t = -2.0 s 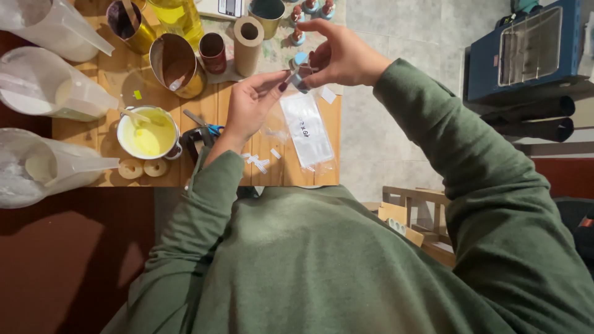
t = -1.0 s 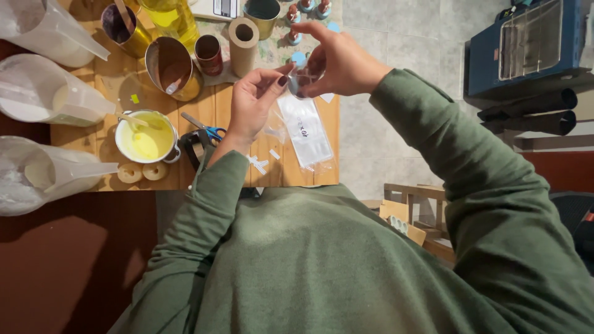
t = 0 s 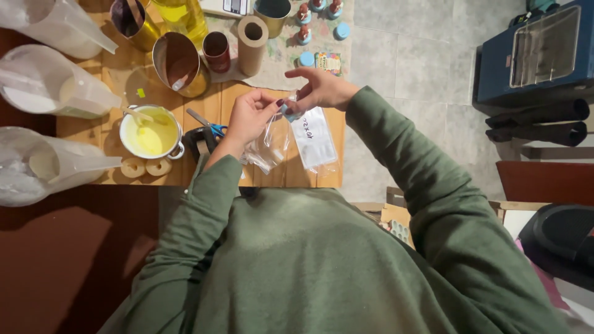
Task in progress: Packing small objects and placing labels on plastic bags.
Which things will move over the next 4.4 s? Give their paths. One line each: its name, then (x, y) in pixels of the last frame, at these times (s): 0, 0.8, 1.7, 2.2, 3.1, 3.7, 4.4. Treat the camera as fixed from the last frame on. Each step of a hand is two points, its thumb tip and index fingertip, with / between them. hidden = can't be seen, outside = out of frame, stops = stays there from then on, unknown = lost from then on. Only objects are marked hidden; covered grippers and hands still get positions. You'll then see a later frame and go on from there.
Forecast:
small brown figurine on a blue base: (292, 109) (296, 94) (298, 99) (298, 108) (266, 106) (259, 112) (262, 113)
clear plastic bag: (272, 137) (278, 125) (291, 116) (292, 117) (268, 104) (263, 102) (263, 106)
left hand: (278, 103)/(278, 103) (272, 88)/(273, 89) (275, 76)/(278, 79) (278, 75)/(279, 79) (255, 104)/(256, 102) (264, 122)/(240, 85) (266, 120)/(252, 89)
right hand: (293, 109)/(285, 76) (317, 98)/(307, 59) (333, 76)/(325, 30) (335, 71)/(327, 29) (295, 93)/(281, 77) (289, 107)/(276, 74) (281, 107)/(274, 95)

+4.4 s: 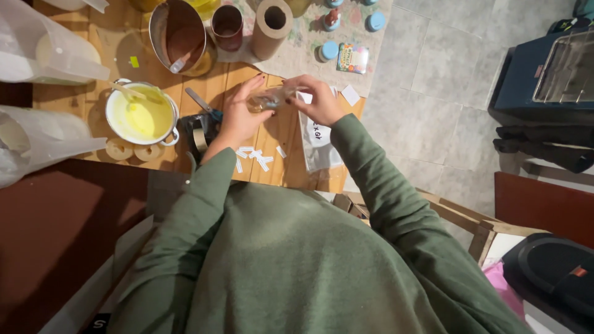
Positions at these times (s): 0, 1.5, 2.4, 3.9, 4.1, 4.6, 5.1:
clear plastic bag: (271, 98) (277, 88) (277, 88) (286, 102) (284, 102) (280, 101) (279, 102)
colorful label card with a dark back: (353, 58) (368, 35) (323, 153) (304, 111) (301, 112) (285, 113) (283, 107)
left hand: (272, 113)/(261, 77) (254, 120)/(240, 106) (293, 140)/(293, 134) (277, 97)/(279, 94) (276, 100)/(279, 89) (277, 97)/(280, 83) (278, 92)/(280, 77)
right hand: (290, 101)/(286, 87) (380, 37)/(381, 36) (348, 136)/(346, 132) (331, 102)/(333, 100) (324, 102)/(325, 101) (296, 98)/(302, 97) (290, 95)/(293, 92)

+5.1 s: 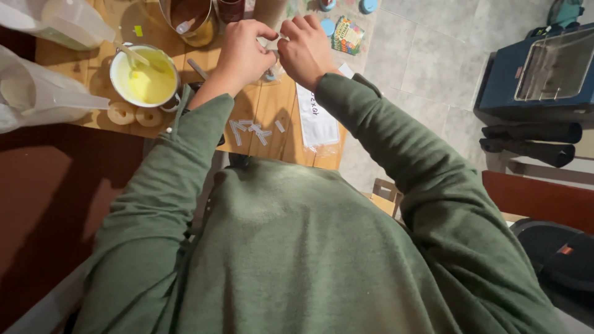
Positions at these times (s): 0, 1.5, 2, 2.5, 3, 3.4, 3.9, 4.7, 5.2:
colorful label card with a dark back: (275, 51) (275, 63) (275, 64) (275, 67) (276, 67) (279, 68) (276, 73) (267, 74) (269, 66)
left hand: (271, 51)/(273, 36) (268, 43)/(270, 39) (268, 45)/(269, 40) (261, 66)/(260, 54) (265, 64)/(263, 56) (267, 67)/(267, 55) (270, 92)/(261, 52) (269, 93)/(261, 56) (269, 49)/(265, 30)
right hand: (282, 52)/(286, 50) (302, 78)/(282, 54) (303, 72)/(286, 56) (301, 65)/(300, 56) (292, 64)/(286, 61) (295, 61)/(288, 54) (284, 109)/(282, 86) (302, 96)/(302, 86) (291, 61)/(289, 47)

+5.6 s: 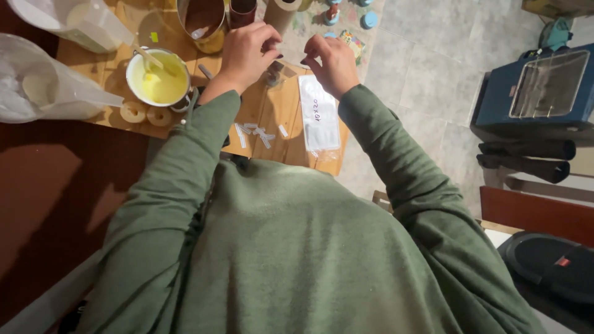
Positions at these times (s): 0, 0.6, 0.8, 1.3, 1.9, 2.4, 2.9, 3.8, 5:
small brown figurine on a blue base: (273, 76) (273, 76) (273, 76) (273, 76) (273, 76) (273, 76) (275, 81) (274, 88) (275, 86)
colorful label card with a dark back: (278, 68) (281, 65) (281, 66) (283, 67) hidden hidden (281, 73) (281, 82) (281, 80)
left hand: (280, 52)/(276, 41) (275, 53)/(281, 48) (278, 57)/(284, 47) (279, 65)/(284, 59) (281, 60)/(282, 59) (276, 58)/(277, 55) (271, 75)/(269, 59) (264, 62)/(266, 62) (270, 63)/(264, 61)
right hand: (307, 58)/(311, 51) (301, 61)/(303, 54) (300, 61)/(302, 58) (298, 74)/(297, 61) (299, 72)/(285, 61) (304, 70)/(286, 62) (307, 83)/(318, 53) (301, 69)/(300, 76) (297, 71)/(296, 69)

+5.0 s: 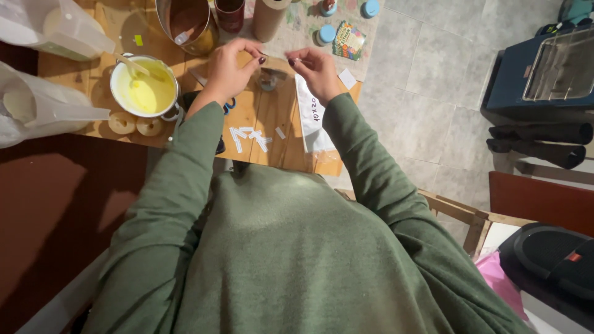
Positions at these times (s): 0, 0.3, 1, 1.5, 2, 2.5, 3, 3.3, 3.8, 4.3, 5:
small brown figurine on a blue base: (267, 82) (267, 81) (268, 82) (270, 84) (269, 82) (266, 82) (256, 86) stops
clear plastic bag: (273, 71) (272, 70) (274, 77) (274, 77) (273, 76) (272, 74) (261, 84) stops
piece of clear tape: hidden hidden hidden hidden hidden hidden hidden hidden (220, 140) (223, 162) (220, 159)
left hand: (261, 57)/(255, 55) (255, 54)/(254, 40) (262, 69)/(265, 65) (260, 70)/(265, 64) (263, 70)/(265, 65) (259, 69)/(264, 57) (157, 155)/(157, 150) (186, 171)/(180, 167) (203, 165)/(204, 156) (203, 166)/(208, 159) (202, 165)/(210, 160)
right hand: (290, 63)/(290, 61) (292, 58)/(294, 51) (292, 76)/(288, 70) (290, 74)/(291, 67) (287, 74)/(289, 66) (291, 71)/(293, 63) (295, 136)/(291, 138) (262, 159)/(268, 173) (225, 140)/(230, 144) (226, 168)/(232, 174) (219, 162)/(224, 161)

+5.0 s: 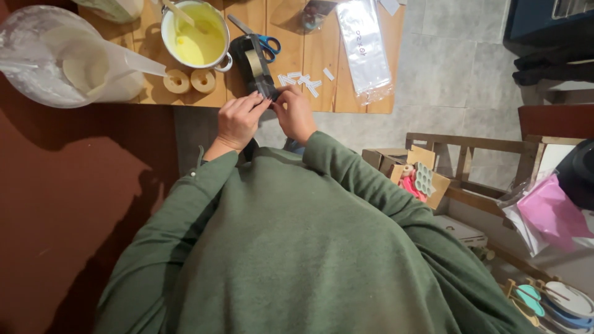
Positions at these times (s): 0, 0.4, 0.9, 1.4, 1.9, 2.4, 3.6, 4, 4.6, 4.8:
small brown figurine on a blue base: (311, 18) (311, 18) (311, 18) (311, 18) outside outside (300, 14) (298, 13) stops
clear plastic bag: (317, 13) (317, 13) (317, 13) outside outside outside (306, 2) (304, 3) stops
colorful label card with a dark back: (320, 7) (320, 7) (320, 7) outside outside outside (308, 2) outside stops
piece of clear tape: (273, 101) (279, 103) (402, 22) outside outside outside outside outside stops
left hand: (260, 107)/(267, 100) (261, 107)/(267, 100) (276, 63)/(273, 57) outside outside outside outside stops
right hand: (273, 105)/(278, 103) (284, 104)/(288, 103) (396, 24)/(398, 27) outside outside outside (328, 1)/outside (321, 3)/outside outside outside

